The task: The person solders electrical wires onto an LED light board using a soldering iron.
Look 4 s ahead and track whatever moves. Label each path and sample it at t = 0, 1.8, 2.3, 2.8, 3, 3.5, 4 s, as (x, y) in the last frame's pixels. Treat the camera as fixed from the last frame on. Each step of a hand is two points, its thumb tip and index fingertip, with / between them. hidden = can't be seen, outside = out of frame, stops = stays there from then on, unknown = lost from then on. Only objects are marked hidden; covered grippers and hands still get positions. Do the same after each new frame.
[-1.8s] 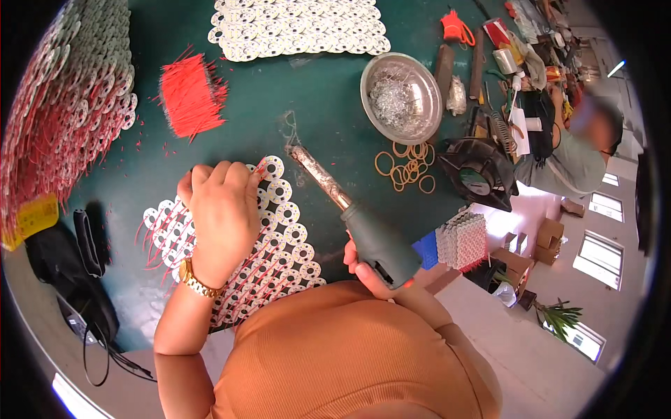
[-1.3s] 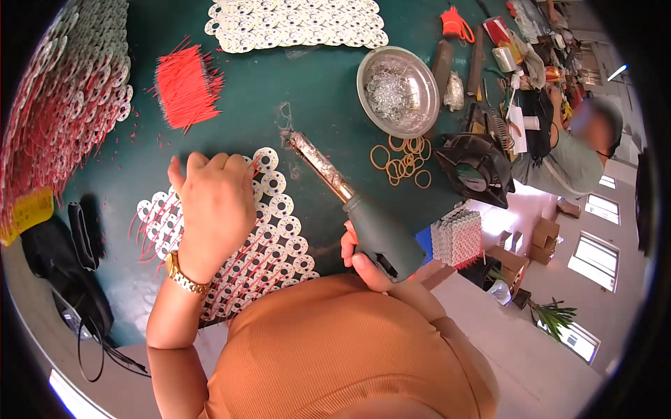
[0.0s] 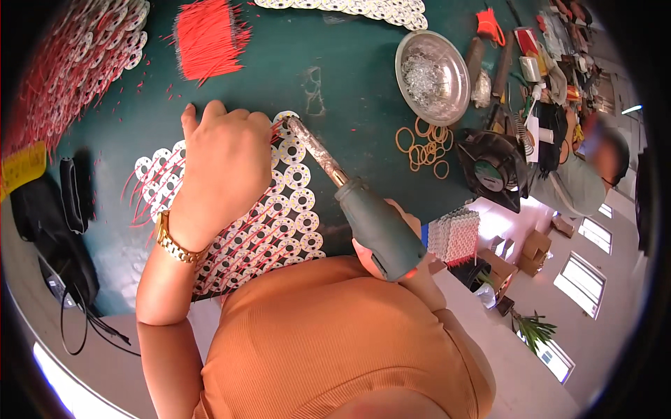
green soldering gun: (353, 196) (369, 210) (357, 203) (370, 202) (368, 195) (363, 193) (390, 198)
right hand: (344, 246)/(358, 207) (348, 244)/(362, 206) (347, 244)/(361, 207) (349, 242)/(364, 207) (348, 242)/(358, 211) (347, 239)/(355, 220) (360, 238)/(366, 212)

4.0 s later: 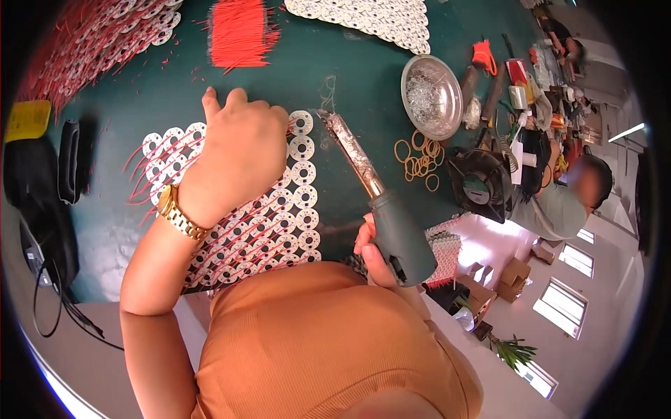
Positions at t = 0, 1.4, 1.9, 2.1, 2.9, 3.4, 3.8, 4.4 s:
green soldering gun: (384, 205) (394, 255) (368, 231) (375, 229) (336, 224) (343, 223) (343, 227) (365, 230)
white LED board panel with red wires: (236, 200) (247, 217) (237, 213) stops
small bunch of red wires: (289, 128) (310, 150) (302, 142) (299, 147) (294, 149) (295, 148) (293, 149) (297, 136)
left hand: (269, 133)/(268, 131) (304, 157)/(292, 158) (296, 146)/(282, 155) (295, 148)/(279, 155) (288, 152)/(276, 159) (294, 150)/(280, 156) (292, 150)/(281, 154) (290, 146)/(277, 149)
right hand: (353, 243)/(361, 218) (358, 286)/(357, 261) (345, 269)/(345, 255) (353, 266)/(359, 234) (325, 262)/(329, 237) (328, 263)/(339, 235) (331, 264)/(341, 242) (347, 254)/(346, 243)

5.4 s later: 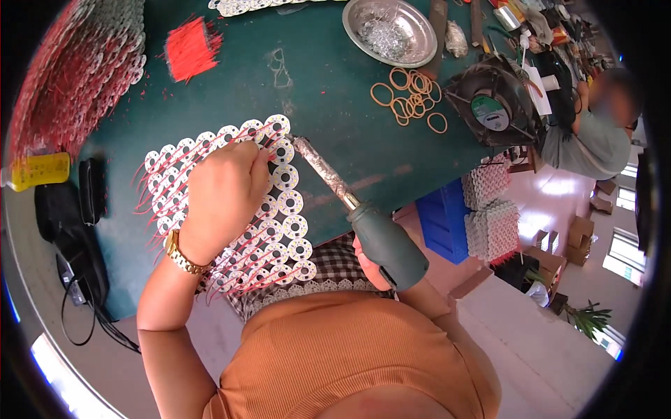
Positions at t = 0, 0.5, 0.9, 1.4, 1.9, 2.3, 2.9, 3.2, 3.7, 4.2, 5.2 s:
green soldering gun: (364, 217) (358, 214) (359, 212) (397, 228) (378, 226) (374, 220) (374, 213) (368, 214) (370, 214) (374, 225) (357, 224)
small bunch of red wires: (266, 153) (271, 148) (270, 146) (237, 142) (275, 149) (277, 149) (276, 141) (274, 139) (228, 117) (276, 144) (277, 152)
left hand: (264, 156)/(251, 168) (267, 155)/(253, 165) (267, 154)/(255, 164) (234, 150)/(215, 166) (276, 158)/(263, 166) (271, 157)/(262, 161) (267, 148)/(262, 143) (265, 142)/(259, 141) (221, 122)/(218, 119) (271, 151)/(263, 156) (271, 156)/(266, 157)
right hand: (363, 242)/(355, 230) (350, 253)/(349, 231) (350, 257)/(354, 230) (368, 261)/(367, 224) (371, 260)/(364, 236) (365, 258)/(364, 242) (373, 240)/(365, 232) (375, 231)/(359, 225) (383, 234)/(359, 224) (359, 243)/(356, 227) (353, 251)/(345, 225)

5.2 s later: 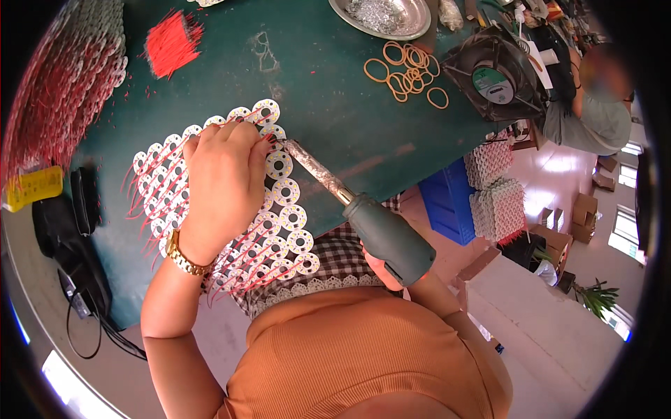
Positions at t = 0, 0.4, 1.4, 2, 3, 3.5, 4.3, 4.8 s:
green soldering gun: (360, 211) (370, 210) (367, 208) (378, 204) (372, 225) (362, 222) (386, 226) (386, 230)
small bunch of red wires: (268, 139) (269, 138) (272, 137) (223, 133) (262, 157) (265, 153) (219, 148) (266, 162)
left hand: (262, 144)/(257, 146) (262, 143)/(256, 146) (262, 138)/(258, 142) (213, 140)/(204, 147) (258, 162)/(250, 171) (264, 159)/(250, 174) (220, 160)/(217, 163) (261, 169)/(253, 177)
right hand: (357, 239)/(347, 213) (357, 248)/(365, 220) (357, 250)/(364, 226) (372, 228)/(370, 222) (376, 253)/(364, 239) (361, 247)/(355, 229) (375, 256)/(365, 244) (382, 266)/(372, 252)

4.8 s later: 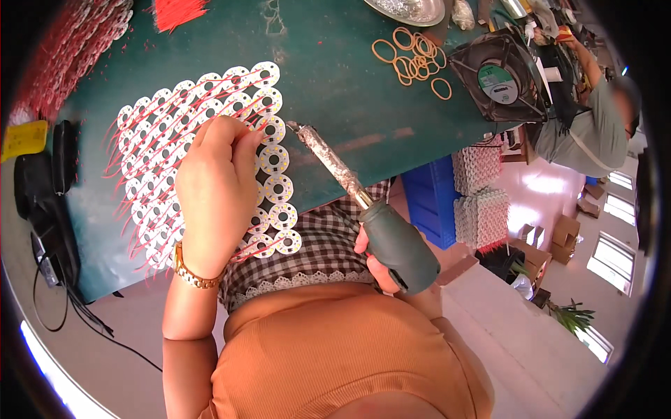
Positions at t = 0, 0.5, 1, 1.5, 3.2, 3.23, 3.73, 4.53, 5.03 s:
green soldering gun: (376, 217) (372, 216) (363, 219) (366, 219) (370, 236) (370, 237) (363, 241) (387, 242) (377, 243)
small bunch of red wires: (259, 128) (265, 125) (265, 129) (263, 124) (261, 159) (261, 159) (264, 156) (265, 164) (270, 168)
left hand: (252, 134)/(243, 142) (260, 132)/(249, 141) (262, 130)/(250, 142) (261, 131)/(247, 143) (254, 158)/(245, 166) (254, 158)/(244, 166) (255, 159)/(245, 166) (260, 171)/(250, 174) (266, 172)/(255, 173)
right hand: (369, 255)/(360, 238) (362, 261)/(355, 242) (353, 256)/(358, 239) (372, 251)/(366, 239) (350, 259)/(349, 244) (351, 259)/(350, 245) (362, 245)/(358, 245) (358, 249)/(363, 259) (357, 267)/(365, 251)

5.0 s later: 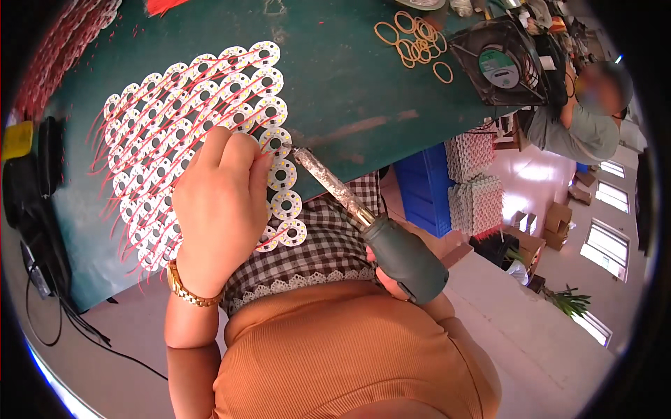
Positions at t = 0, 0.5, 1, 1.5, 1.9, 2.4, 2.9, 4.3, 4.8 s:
green soldering gun: (379, 231) (386, 231) (429, 202) (396, 206) (376, 233) (371, 235) (385, 232) (373, 218) (390, 219)
small bunch of red wires: (268, 154) (277, 151) (241, 151) (267, 145) (266, 149) (264, 151) hidden hidden hidden
small bunch of red wires: hidden hidden hidden hidden hidden hidden hidden (158, 1) (265, 152)
left hand: (264, 158)/(253, 159) (269, 159)/(254, 159) (241, 166)/(243, 154) (256, 153)/(256, 149) (251, 159)/(250, 160) (253, 161)/(252, 160) (254, 160)/(253, 159) (149, 4)/(146, 2) (243, 165)/(238, 167)
right hand: (360, 257)/(367, 240) (360, 246)/(366, 244) (411, 256)/(397, 211) (381, 258)/(368, 214) (347, 232)/(358, 245) (358, 243)/(364, 238) (349, 236)/(356, 251) (366, 229)/(363, 238) (365, 238)/(361, 234)

